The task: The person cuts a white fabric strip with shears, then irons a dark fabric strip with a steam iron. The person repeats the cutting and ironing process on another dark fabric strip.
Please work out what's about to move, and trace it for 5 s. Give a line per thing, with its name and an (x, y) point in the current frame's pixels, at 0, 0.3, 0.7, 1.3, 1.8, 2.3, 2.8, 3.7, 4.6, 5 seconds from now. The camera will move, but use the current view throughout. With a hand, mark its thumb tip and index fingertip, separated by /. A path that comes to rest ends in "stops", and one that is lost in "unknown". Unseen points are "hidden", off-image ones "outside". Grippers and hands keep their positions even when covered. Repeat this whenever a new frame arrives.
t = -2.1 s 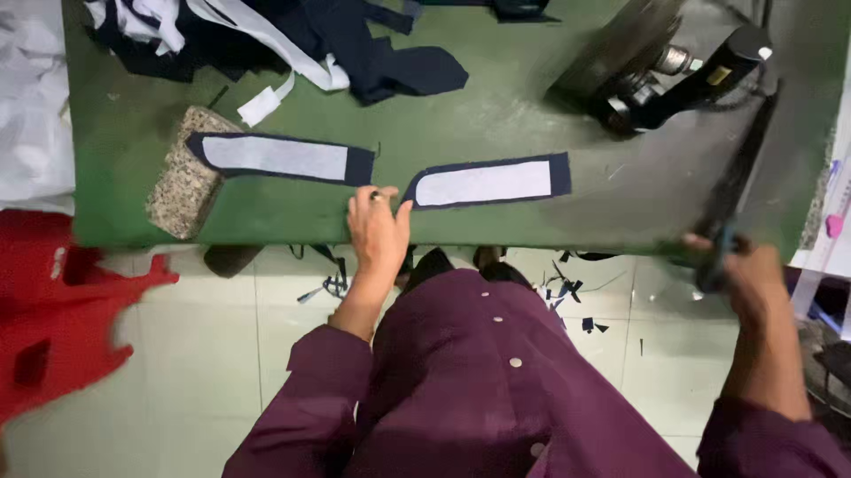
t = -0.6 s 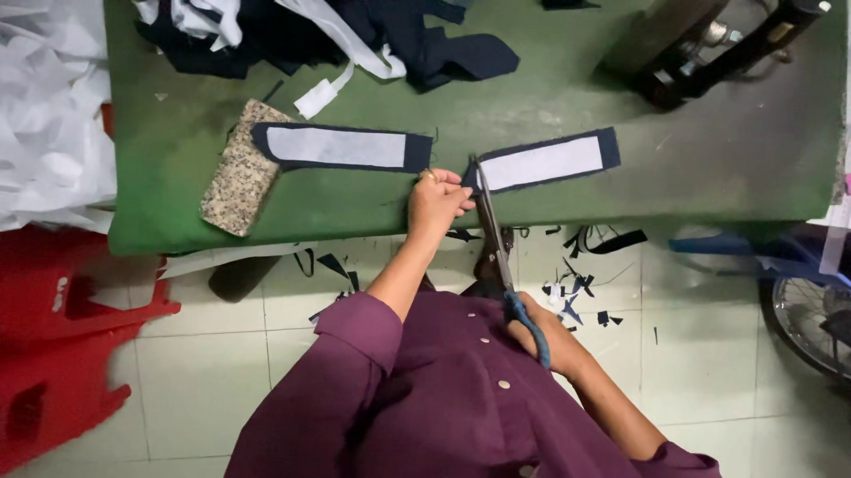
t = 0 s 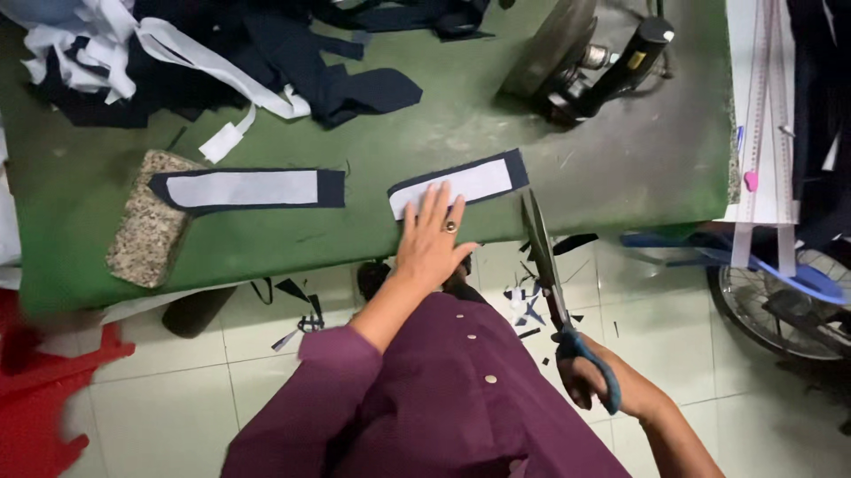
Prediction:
large shears with blue handles: (558, 305) (536, 252) (545, 256) (592, 286) (553, 315) (513, 291) (505, 282) (509, 284) (499, 234) (495, 219)
navy fabric strip with white interfacing: (459, 185) (460, 183) (459, 185) (454, 202) (463, 154) stops
left hand: (478, 245)/(461, 193) (495, 234)/(472, 189) (492, 239)/(472, 188) (480, 236)/(457, 229) (473, 158)/(462, 121) (479, 219)/(479, 200) (481, 214)/(482, 214) stops
right hand: (564, 363)/(568, 376) (537, 306)/(532, 301) (550, 311)/(548, 305) (584, 338)/(570, 325) (570, 370)/(577, 378) (520, 345)/(515, 345) (507, 339)/(507, 321) (514, 339)/(516, 329) (493, 295)/(495, 284) (494, 280)/(493, 274)

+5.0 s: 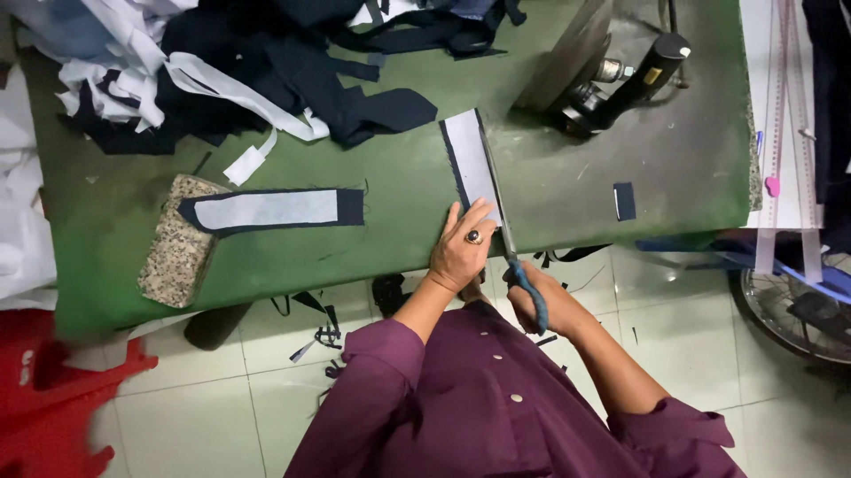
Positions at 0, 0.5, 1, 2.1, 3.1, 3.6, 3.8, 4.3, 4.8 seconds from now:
large shears with blue handles: (507, 235) (502, 213) (523, 248) (615, 310) (544, 259) (532, 255) (532, 255) (533, 264) (541, 287)
navy fabric strip with white interfacing: (471, 169) (471, 173) (468, 176) (472, 170) (461, 202) (458, 205) stops
left hand: (493, 227)/(493, 226) (493, 228)/(491, 227) (505, 233)/(490, 221) (513, 210)/(485, 181) (503, 245)/(470, 201) (501, 250)/(464, 204) (502, 250)/(465, 204) (493, 259)/(465, 206) (498, 267)/(474, 206)
right hand: (508, 296)/(507, 290) (499, 276)/(510, 270) (522, 303)/(522, 293) (609, 362)/(596, 346) (553, 317)/(553, 315) (534, 311)/(537, 302) (533, 311)/(537, 301) (539, 323)/(543, 309) (551, 344)/(544, 332)

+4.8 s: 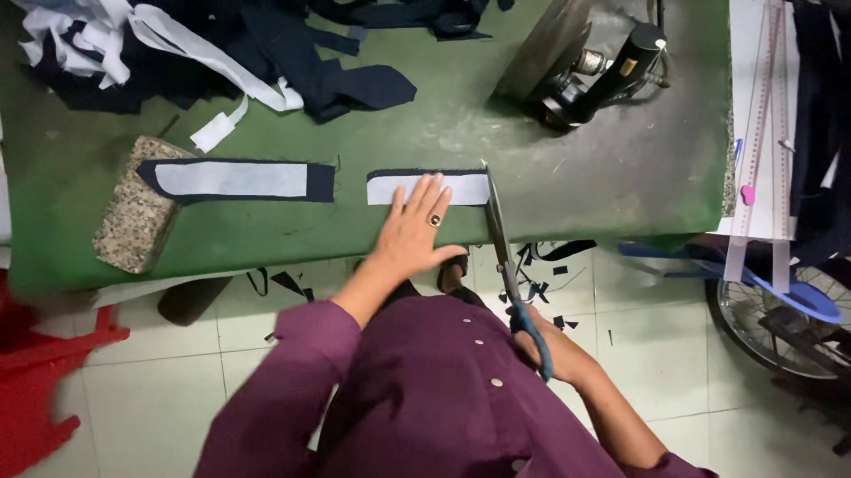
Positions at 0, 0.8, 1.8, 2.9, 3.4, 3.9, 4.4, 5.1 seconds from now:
large shears with blue handles: (509, 276) (506, 274) (568, 262) (556, 233) (536, 218) (512, 207) (495, 196) (484, 193)
left hand: (468, 253)/(450, 190) (465, 263)/(462, 206) (447, 266)/(463, 211) (469, 208)/(398, 179) stops
right hand: (514, 333)/(509, 322) (507, 337)/(506, 317) (612, 310)/(613, 296) (587, 272)/(581, 258) (574, 257)/(567, 234) (565, 249)/(542, 216) (537, 238)/(526, 202) (526, 235)/(517, 212)

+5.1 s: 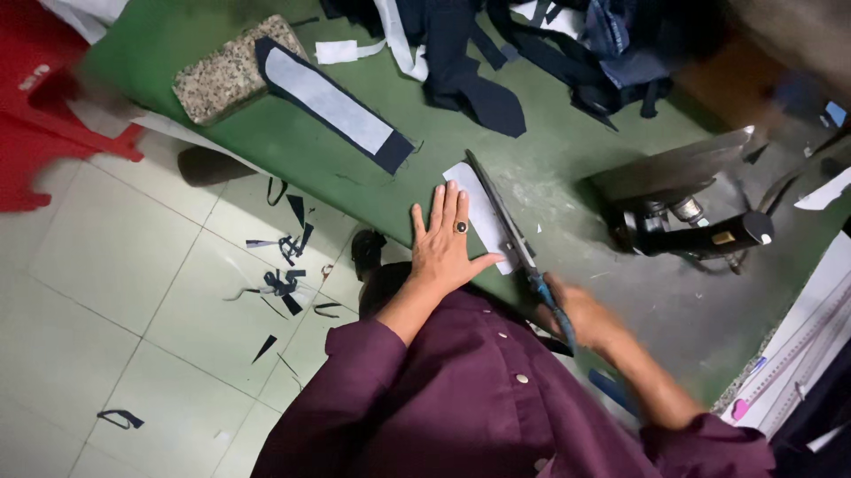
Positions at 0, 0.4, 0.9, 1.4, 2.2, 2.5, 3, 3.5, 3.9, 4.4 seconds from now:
large shears with blue handles: (523, 252) (562, 335) (676, 383) (694, 320) (684, 315) (656, 343) (657, 409) (519, 338) (472, 322) (448, 250)
navy fabric strip with white interfacing: (480, 218) (446, 186) (457, 181) (452, 179) (507, 205) stops
navy fabric strip with white interfacing: (331, 105) (331, 105) (331, 105) (331, 105) (331, 105) (333, 97) (332, 103) (411, 153) (402, 160) (393, 153)
left hand: (502, 260)/(463, 193) (482, 213)/(449, 145) (631, 436)/(604, 436) (478, 243)/(477, 234) (438, 205)/(441, 161) (427, 213)/(421, 154) (382, 143)/(392, 109) (466, 176)/(470, 155) (373, 147)/(359, 113) (425, 216)/(418, 157)
right hand: (534, 311)/(539, 287) (562, 393)/(565, 382) (627, 406)/(622, 416) (654, 336)/(668, 365) (639, 332)/(649, 345) (622, 367)/(614, 399) (590, 407)/(576, 414) (494, 382)/(497, 367) (466, 372)/(457, 362) (429, 297)/(433, 291)

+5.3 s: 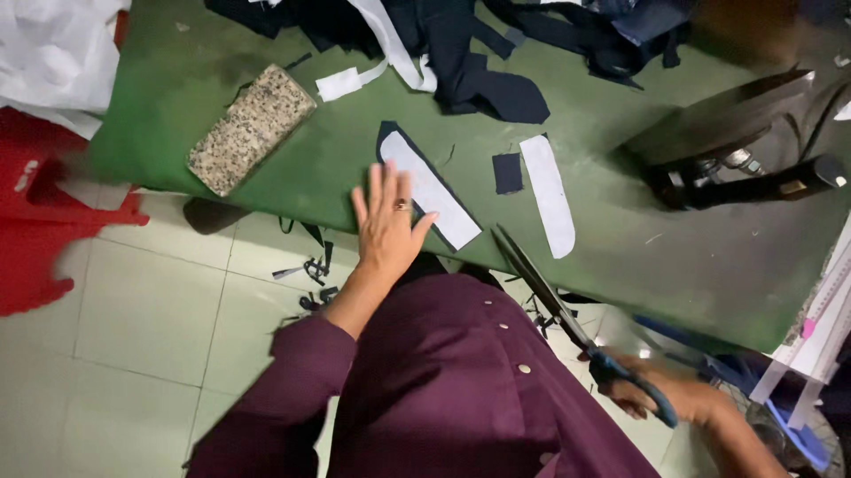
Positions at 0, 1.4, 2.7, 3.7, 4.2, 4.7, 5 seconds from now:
large shears with blue handles: (574, 332) (527, 300) (502, 257) (475, 237) (459, 220) (479, 248) (538, 246)
navy fabric strip with white interfacing: (428, 190) (424, 190) (423, 190) (416, 186) (412, 187) (396, 196) (384, 188)
left hand: (436, 214)/(404, 169) (455, 244)/(414, 186) (455, 244)/(414, 186) (454, 244)/(413, 185) (451, 243)/(414, 184) (408, 240)/(393, 188) (422, 195)/(401, 164)
right hand: (609, 387)/(575, 361) (547, 351)/(551, 342) (516, 310)/(522, 278) (487, 292)/(493, 274) (472, 275)/(483, 252) (496, 302)/(497, 269) (531, 308)/(536, 306)

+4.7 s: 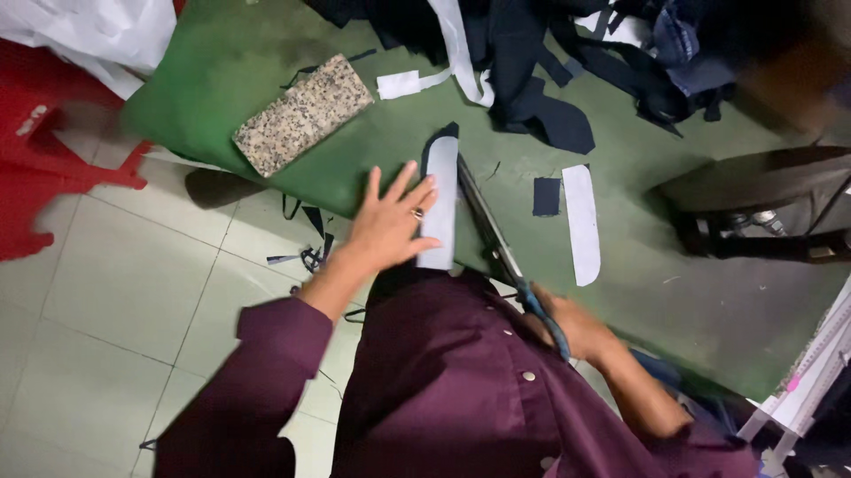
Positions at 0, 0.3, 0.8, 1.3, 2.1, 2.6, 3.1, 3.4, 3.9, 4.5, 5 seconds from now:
large shears with blue handles: (511, 266) (569, 271) (538, 291) (516, 258) (515, 270) (530, 292) (556, 304) (570, 303) (550, 266) (526, 244) (506, 225)
navy fabric strip with white interfacing: (437, 203) (424, 193) (437, 203) (433, 201) (429, 196) (432, 188) (443, 186) stops
left hand: (444, 248)/(435, 195) (462, 205)/(444, 172) (487, 243)/(458, 185) (485, 247)/(461, 184) (494, 252)/(465, 192) (474, 271)/(472, 204) (458, 276)/(476, 218) (469, 265)/(475, 210) (473, 227)/(421, 175) stops
right hand: (523, 321)/(524, 289) (556, 331)/(558, 329) (545, 344)/(539, 341) (513, 311)/(515, 293) (514, 329)/(516, 309) (543, 351)/(540, 331) (593, 365)/(586, 357) (605, 362)/(594, 346) (578, 316)/(574, 284) (564, 302)/(560, 283) (537, 287)/(533, 268)

